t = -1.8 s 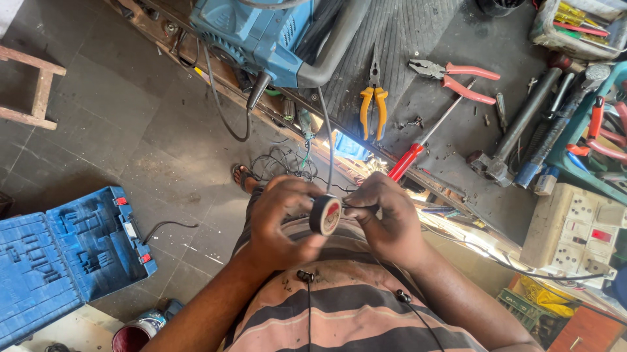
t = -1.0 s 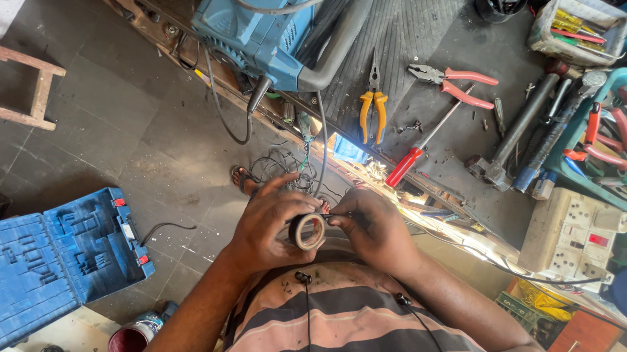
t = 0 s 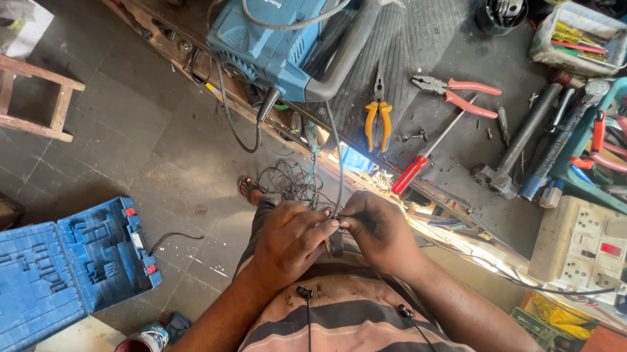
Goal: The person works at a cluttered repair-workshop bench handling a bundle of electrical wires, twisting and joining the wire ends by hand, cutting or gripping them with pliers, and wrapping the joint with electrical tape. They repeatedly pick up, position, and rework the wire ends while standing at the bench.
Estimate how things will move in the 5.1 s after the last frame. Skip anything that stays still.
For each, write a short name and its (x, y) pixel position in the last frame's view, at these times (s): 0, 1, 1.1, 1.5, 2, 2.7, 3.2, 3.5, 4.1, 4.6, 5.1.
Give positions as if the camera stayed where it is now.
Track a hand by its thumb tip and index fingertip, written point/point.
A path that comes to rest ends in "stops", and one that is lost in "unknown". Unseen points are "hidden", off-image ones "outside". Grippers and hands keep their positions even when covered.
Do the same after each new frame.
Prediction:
black electrical tape roll: (335, 243) (319, 249) (301, 251) (285, 209) (281, 224) (318, 227) (332, 222) (337, 229) (340, 217) (332, 213) hidden
gray power tool cord: (339, 158) (328, 163) (330, 166) (286, 153) (288, 154) (333, 151) (345, 153) (339, 154) (334, 150) (325, 146) (331, 150)
thin black electrical wire: (338, 218) (328, 222) (320, 225) (277, 220) (290, 212) (331, 206) (345, 218) (348, 210) (355, 216) (312, 187) (299, 191)
left hand: (329, 235)/(331, 219) (319, 240)/(322, 227) (309, 243)/(303, 229) (272, 210)/(272, 183) (278, 240)/(269, 191) (327, 231)/(324, 195) (339, 203)/(333, 197) (347, 246)/(338, 205) (350, 211)/(346, 203) (322, 193)/(298, 178) (322, 208)/(316, 203)
right hand: (342, 222)/(347, 219) (337, 226)/(343, 223) (326, 229)/(333, 225) (283, 228)/(279, 228) (299, 218)/(301, 212) (336, 211)/(342, 205) (345, 219)/(351, 218) (353, 211)/(357, 204) (359, 216)/(360, 213) (348, 206)/(341, 202) (323, 215)/(318, 208)

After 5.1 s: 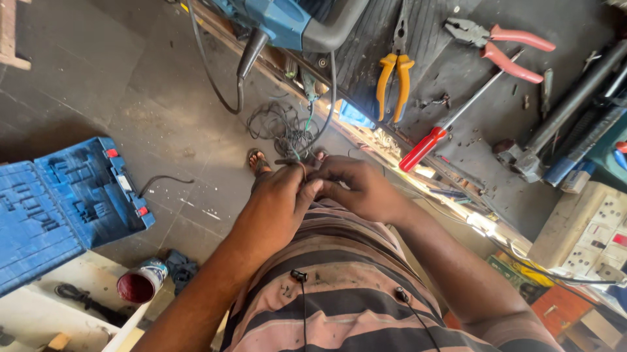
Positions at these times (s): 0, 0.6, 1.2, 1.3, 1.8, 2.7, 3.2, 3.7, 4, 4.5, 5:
gray power tool cord: (331, 112) (350, 126) (355, 127) (344, 121) (386, 162) (371, 116) (288, 157) (302, 174) (372, 154) (362, 132) (359, 146)
thin black electrical wire: (291, 162) (289, 187) (287, 212) (297, 202) (383, 218) (356, 205) (281, 223) (242, 261) (262, 183) (222, 244) (221, 179)
left hand: (317, 186)/(310, 177) (307, 223)/(290, 232) (268, 199)/(275, 211) (269, 201)/(274, 207) (389, 112)/(417, 59) (325, 172)/(326, 161) (239, 159)/(239, 133) (281, 168)/(297, 170) (240, 172)/(268, 158) (222, 221)/(251, 184) (171, 156)/(164, 150)
right hand: (318, 191)/(313, 183) (315, 195)/(307, 192) (316, 235)/(309, 233) (324, 230)/(325, 220) (385, 235)/(392, 232) (449, 170)/(428, 185) (424, 269)/(379, 299) (443, 351)/outside (414, 227)/(402, 224) (293, 172)/(297, 174) (458, 201)/(410, 203)

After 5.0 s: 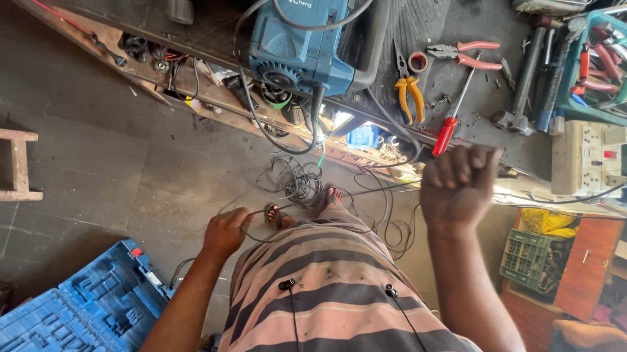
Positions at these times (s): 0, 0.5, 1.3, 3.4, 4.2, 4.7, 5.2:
gray power tool cord: (413, 142) (393, 134) (401, 125) hidden (398, 146) (376, 134) (386, 130)
thin black electrical wire: (323, 199) (331, 204) (348, 186) hidden (357, 192) (347, 195) (358, 179)
left hand: (268, 202)/(260, 200) (334, 204)/(347, 181) (342, 202)/(343, 194) unknown
right hand: (499, 148)/(470, 161) (340, 206)/(343, 227) (357, 192)/(351, 177) (399, 203)/(399, 196) (369, 204)/(373, 196) (355, 197)/(374, 174) (368, 195)/(387, 174)

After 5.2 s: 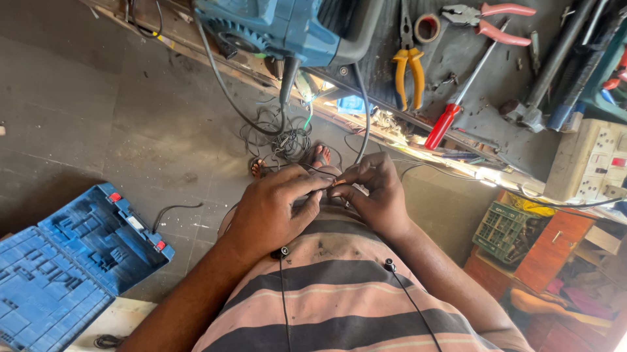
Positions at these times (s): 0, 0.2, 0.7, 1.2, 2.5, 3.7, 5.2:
pink-handled combination pliers: (484, 20) (484, 20) (484, 20) (484, 20) (484, 20) (484, 20) (512, 116)
gray power tool cord: (367, 117) (376, 115) (388, 121) (385, 120) (397, 129) (362, 134) (406, 117)
thin black electrical wire: (326, 176) (339, 177) (369, 184) (404, 195) (414, 202) (410, 199) (410, 186)
left hand: (320, 197)/(327, 181) (345, 198)/(340, 183) (369, 189)/(363, 185) (406, 202)/(394, 194) (414, 208)/(408, 209) (402, 204)/(399, 201) (412, 190)/(403, 200)
right hand: (338, 189)/(361, 170) (346, 189)/(365, 171) (376, 201)/(382, 178) (405, 190)/(408, 190) (427, 209)/(422, 207) (418, 202)/(413, 201) (507, 106)/(523, 93)

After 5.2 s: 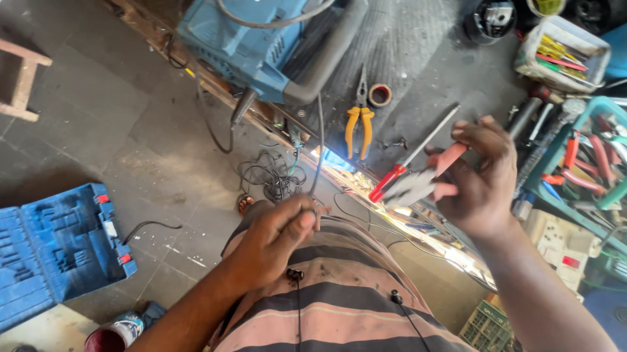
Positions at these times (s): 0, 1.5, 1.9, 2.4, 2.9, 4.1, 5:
pink-handled combination pliers: (434, 179) (400, 224) (399, 222) (384, 262) (404, 213) (385, 238) (399, 224)
gray power tool cord: (321, 152) (322, 166) (318, 166) (273, 152) (314, 163) (306, 174) (293, 169)
thin black electrical wire: (315, 217) (341, 255) (342, 254) (316, 214) (336, 246) (330, 259) (307, 245)
left hand: (310, 218)/(311, 232) (342, 265)/(330, 272) (339, 259)/(343, 271) (309, 226)/(312, 217) (327, 254)/(324, 251) (329, 264)/(329, 270) (317, 252)/(310, 235)
right hand: (430, 169)/(438, 158) (418, 208)/(430, 201) (415, 220)/(435, 198) (410, 282)/(401, 290) (410, 211)/(417, 193) (395, 245)/(407, 223) (404, 247)/(407, 233)

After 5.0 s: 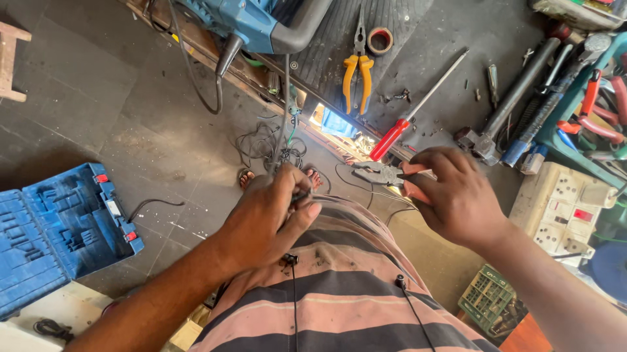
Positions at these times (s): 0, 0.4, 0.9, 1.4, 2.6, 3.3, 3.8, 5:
pink-handled combination pliers: (402, 177) (405, 177) (398, 172) (391, 176) (395, 231) (402, 171) (388, 179) (383, 207)
gray power tool cord: (285, 117) (309, 118) (305, 116) (310, 115) (259, 119) (298, 119) (308, 120) (280, 115)
thin black electrical wire: (304, 198) (326, 196) (324, 195) (329, 194) (336, 221) (324, 197) (325, 195) (314, 191)
left hand: (314, 205)/(306, 188) (319, 205)/(318, 214) (312, 193)/(314, 209) (320, 190)/(318, 209) (321, 212)/(318, 206) (321, 208)/(315, 202) (317, 202)/(319, 218) (309, 200)/(307, 191)
right hand: (407, 199)/(411, 186) (416, 158)/(434, 160) (406, 154)/(426, 151) (397, 173)/(406, 152) (423, 250)/(415, 254) (409, 177)/(420, 157) (395, 185)/(414, 168) (411, 233)/(400, 234)

